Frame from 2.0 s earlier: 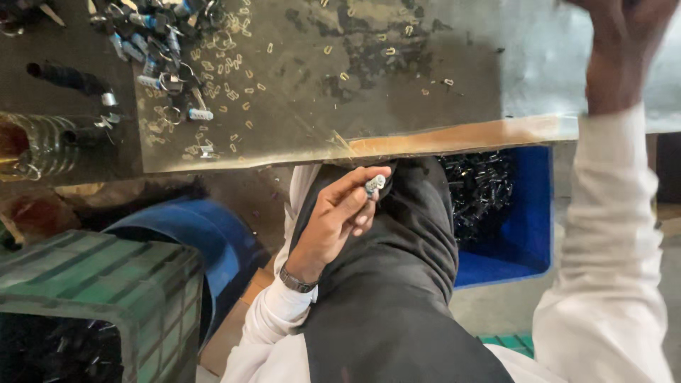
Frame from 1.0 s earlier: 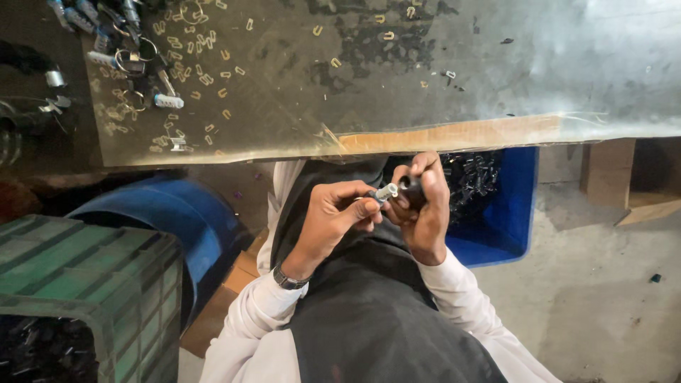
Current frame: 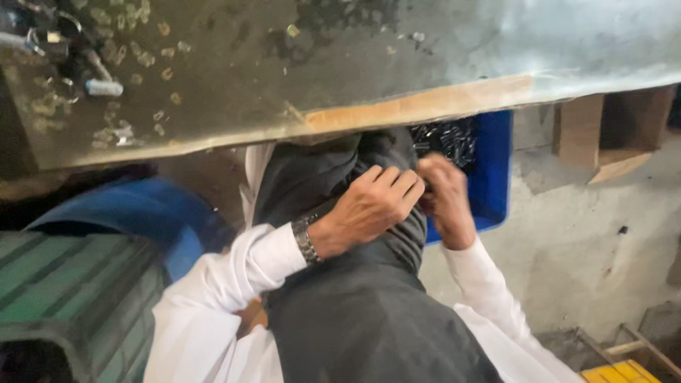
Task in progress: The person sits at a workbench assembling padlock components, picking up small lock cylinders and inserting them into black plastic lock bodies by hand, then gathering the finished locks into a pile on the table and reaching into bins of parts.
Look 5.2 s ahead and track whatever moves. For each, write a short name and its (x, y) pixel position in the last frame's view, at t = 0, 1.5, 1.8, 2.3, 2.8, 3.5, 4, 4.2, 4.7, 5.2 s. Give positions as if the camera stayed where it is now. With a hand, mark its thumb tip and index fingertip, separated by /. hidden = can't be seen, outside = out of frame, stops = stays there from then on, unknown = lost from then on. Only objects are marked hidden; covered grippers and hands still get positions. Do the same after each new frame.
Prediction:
silver lock cylinder with keys: hidden hidden hidden hidden (378, 163) (393, 148) (371, 165) (366, 178) (368, 187) (370, 172)
silver lock cylinder with keys: (21, 43) (196, 38) (186, 30) (180, 5) (180, 52) stops
left hand: (414, 207)/(421, 170) (223, 38)/(210, 7) (218, 7)/outside (220, 11)/outside (352, 74)/(325, 8) (345, 144)/(350, 129) (351, 169)/(350, 164) (350, 186)/(348, 172) (358, 190)/(354, 186) (359, 171)/(354, 168)
right hand: (431, 166)/(429, 179) (373, 186)/(369, 171) (364, 194)/(361, 179) (365, 188)/(361, 173) (370, 160)/(356, 168) (405, 149)/(376, 145) (379, 170)/(375, 168) (376, 184)/(375, 181) (375, 196)/(378, 190) (376, 183)/(380, 177)

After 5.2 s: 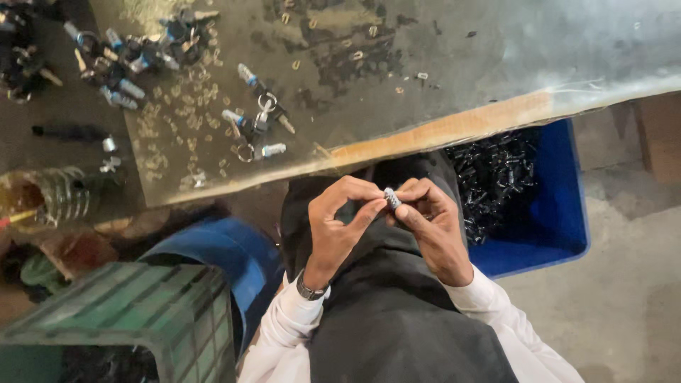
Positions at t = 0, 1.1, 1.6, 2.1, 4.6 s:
silver lock cylinder with keys: (392, 200) (303, 151) (333, 134) (359, 138) hidden
black plastic lock body: hidden outside (420, 86) (392, 126) hidden
silver lock cylinder with keys: (268, 151) (268, 151) (268, 151) (268, 151) (274, 130)
left hand: (381, 199)/(374, 196) (308, 152)/(315, 141) (324, 128)/(342, 131) (348, 141)/(355, 144) (260, 129)/(253, 113)
right hand: (399, 210)/(403, 204) outside (443, 72)/(426, 75) (406, 102)/(405, 109) outside

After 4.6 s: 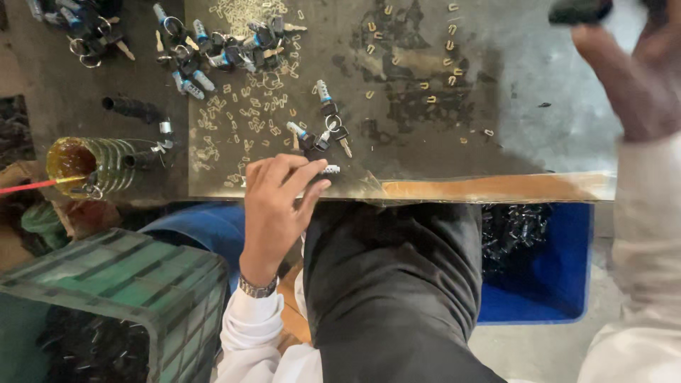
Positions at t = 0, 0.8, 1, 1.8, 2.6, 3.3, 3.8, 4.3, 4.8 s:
black plastic lock body: (579, 11) (492, 174) (513, 176) (484, 117) stops
silver lock cylinder with keys: (326, 169) (360, 132) (359, 130) (355, 121) (345, 125) (337, 128) (388, 146) (403, 154) (410, 163)
left hand: (324, 180)/(322, 163) (367, 140)/(363, 119) (383, 141)/(381, 114) (391, 203)/(394, 191) (342, 130)/(338, 124) (315, 116)/(310, 112) (304, 115)/(295, 104) (331, 131)/(330, 125) (362, 164)/(359, 150)
right hand: (583, 61)/(605, 35) (467, 185)/(481, 166) (480, 181)/(498, 166) (457, 157)/(491, 124) (362, 167)/(367, 126) (341, 141)/(342, 118) (404, 142)/(386, 146) (418, 154)/(392, 160) (416, 178)/(405, 166)

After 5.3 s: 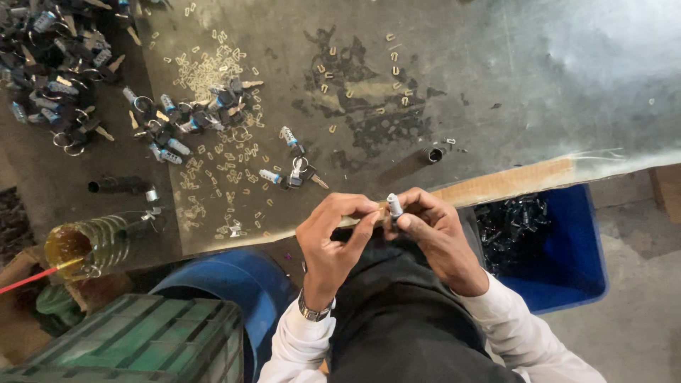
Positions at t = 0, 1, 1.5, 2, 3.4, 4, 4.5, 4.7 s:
black plastic lock body: (434, 155) (434, 155) (434, 155) (436, 157) (470, 254) hidden hidden hidden
silver lock cylinder with keys: (395, 207) (400, 224) (401, 229) (375, 217) hidden hidden hidden hidden
silver lock cylinder with keys: (289, 139) (289, 139) (289, 139) (289, 139) (289, 139) (289, 139) (421, 197) (445, 210)
left hand: (372, 210)/(366, 204) (388, 223)/(381, 217) (394, 230)/(392, 217) (380, 220)/(387, 208) (449, 268)/(451, 240) (310, 164)/(289, 161) (381, 174)/(362, 149) (394, 182)/(356, 132)
right hand: (403, 218)/(395, 208) (402, 238)/(404, 225) (404, 244)/(408, 228) (419, 174)/(438, 150) (484, 232)/(485, 245) (468, 209)/(476, 200) (405, 201)/(393, 188) (441, 211)/(425, 201)

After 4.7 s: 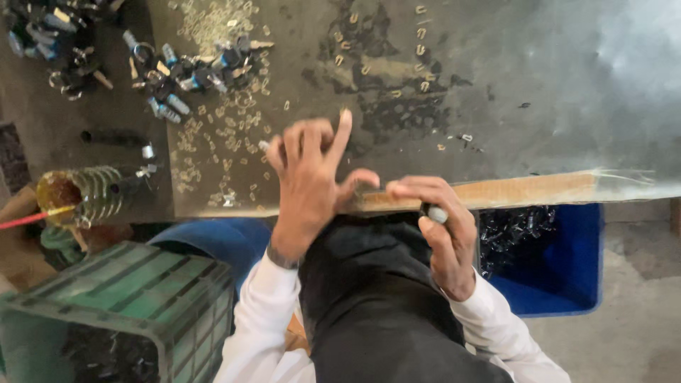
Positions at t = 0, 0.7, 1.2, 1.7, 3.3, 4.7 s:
silver lock cylinder with keys: (434, 213) (416, 196) (395, 207) (379, 216) (327, 207) hidden
left hand: (381, 177)/(348, 118) (364, 215)/(357, 181) (355, 212)/(353, 200) (365, 215)/(357, 208) (317, 213)/(343, 194) (407, 266)/(418, 245)
right hand: (424, 217)/(410, 204) (407, 211)/(403, 183) (397, 223)/(404, 206) (383, 232)/(393, 219) unknown

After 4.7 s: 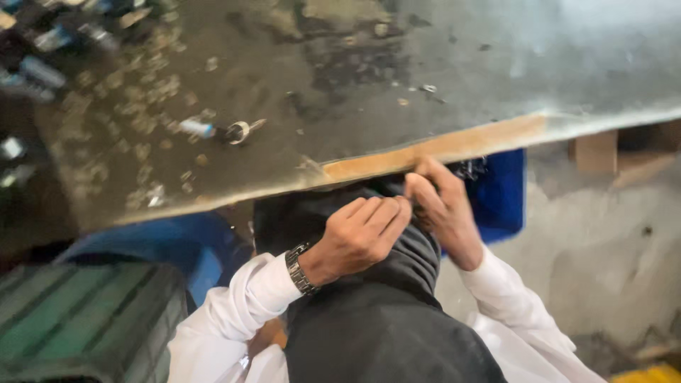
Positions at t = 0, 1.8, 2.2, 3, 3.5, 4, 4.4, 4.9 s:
left hand: (396, 222)/(408, 198) outside outside outside outside outside outside outside
right hand: (421, 180)/(424, 192) (445, 93)/(445, 96) (418, 72)/(418, 68) (419, 83)/(419, 83) (409, 82)/(408, 79) (403, 71)/(403, 66) (405, 75)/(405, 69) (408, 85)/(408, 81)

